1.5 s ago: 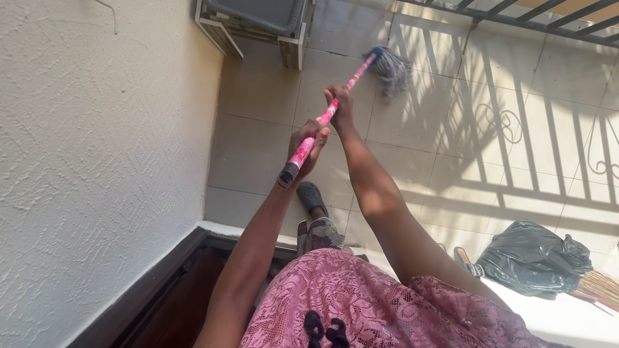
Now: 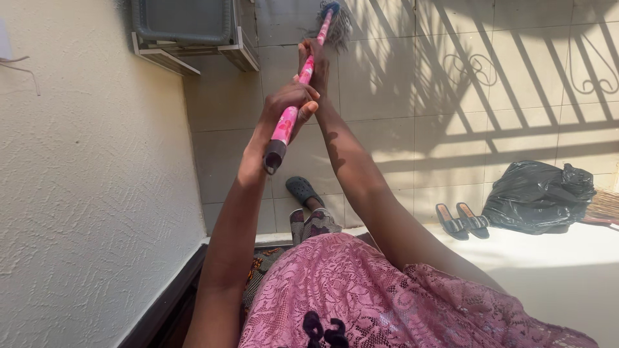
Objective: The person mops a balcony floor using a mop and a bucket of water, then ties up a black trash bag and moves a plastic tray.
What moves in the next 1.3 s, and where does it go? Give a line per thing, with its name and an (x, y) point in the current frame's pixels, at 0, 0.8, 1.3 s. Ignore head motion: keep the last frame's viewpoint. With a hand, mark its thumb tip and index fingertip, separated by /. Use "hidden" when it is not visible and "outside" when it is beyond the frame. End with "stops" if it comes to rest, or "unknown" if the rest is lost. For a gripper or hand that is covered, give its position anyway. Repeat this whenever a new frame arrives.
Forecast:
string mop with pink patterned handle: (314, 54) (279, 99) (259, 154)
left hand: (322, 105)/(310, 107) (261, 139)/(257, 151) (228, 160)/(237, 170)
right hand: (300, 44)/(304, 47) (261, 99)/(264, 97) (245, 143)/(246, 145)

